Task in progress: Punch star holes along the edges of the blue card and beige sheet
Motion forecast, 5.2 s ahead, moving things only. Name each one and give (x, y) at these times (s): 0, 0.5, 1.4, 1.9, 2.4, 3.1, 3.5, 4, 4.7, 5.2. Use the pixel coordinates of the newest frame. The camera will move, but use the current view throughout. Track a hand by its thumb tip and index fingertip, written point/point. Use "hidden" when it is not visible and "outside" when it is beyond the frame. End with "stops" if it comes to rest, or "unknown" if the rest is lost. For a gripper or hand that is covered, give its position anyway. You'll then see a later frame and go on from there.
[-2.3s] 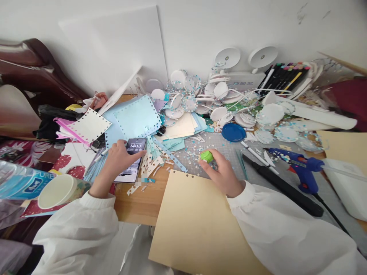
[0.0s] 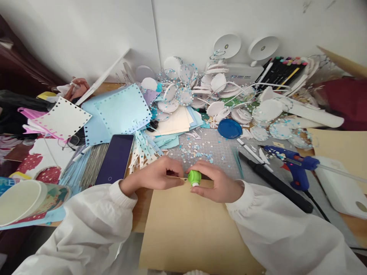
small green craft punch: (194, 178) (193, 183) (194, 179) (194, 179) (193, 180) (200, 167) (206, 155) (213, 155) (200, 173) (198, 174)
left hand: (185, 182)/(178, 187) (185, 181)/(176, 187) (191, 187)/(186, 177) (194, 186)/(185, 178) (192, 187)/(184, 181) (194, 188)/(177, 175) (192, 182)/(189, 178) (196, 185)/(193, 181) (188, 178)/(188, 180) (187, 178)/(189, 178)
right hand: (190, 189)/(189, 176) (188, 197)/(190, 182) (189, 185)/(192, 180) (194, 183)/(198, 183) (197, 183)/(198, 184) (192, 177)/(194, 172) (205, 155)/(201, 160) (216, 156)/(208, 160) (194, 184)/(196, 175) (193, 184)/(193, 173)

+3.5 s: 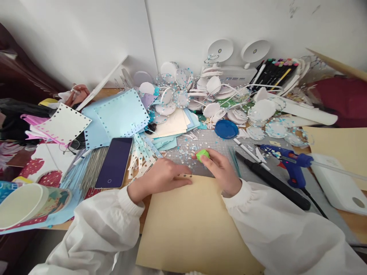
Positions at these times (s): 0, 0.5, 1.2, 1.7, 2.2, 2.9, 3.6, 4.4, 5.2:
small green craft punch: (202, 155) (208, 155) (197, 173) (195, 174) (194, 177) (194, 176) stops
left hand: (190, 181)/(187, 178) (192, 185)/(190, 180) (185, 178)/(186, 180) (185, 178)/(186, 178) (184, 177)/(184, 176) (184, 176)/(183, 175) (189, 188)/(182, 175) (193, 187)/(182, 177) (194, 187)/(181, 178)
right hand: (201, 155)/(197, 160) (211, 155)/(204, 160) (191, 184)/(194, 175) (191, 184)/(190, 173) (190, 188)/(193, 180) (188, 187)/(191, 178) (188, 182)/(193, 178) (189, 183)/(196, 182) (189, 182)/(197, 182)

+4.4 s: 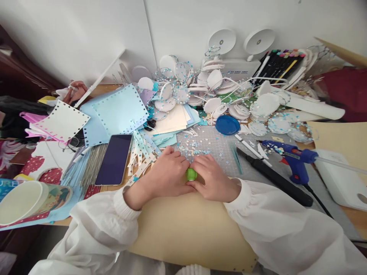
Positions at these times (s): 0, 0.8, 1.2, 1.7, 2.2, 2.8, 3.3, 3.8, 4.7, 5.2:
small green craft punch: (192, 175) (191, 173) (191, 174) (191, 176) (192, 175) (190, 173) (208, 147) (196, 172) stops
left hand: (193, 183)/(182, 174) (193, 184)/(181, 175) (193, 193)/(179, 173) (180, 172)/(172, 177) (193, 184)/(183, 173) (192, 181)/(184, 172) (186, 172)/(186, 172) (182, 171)/(184, 175) (180, 170)/(184, 175) (196, 184)/(186, 176)
right hand: (189, 179)/(196, 179) (189, 178)/(197, 179) (188, 180)/(193, 178) (186, 186)/(188, 176) (190, 179)/(195, 178) (189, 179)/(192, 176) (207, 148)/(201, 151) (190, 181)/(191, 172) (189, 184)/(193, 175) (193, 180)/(196, 177)

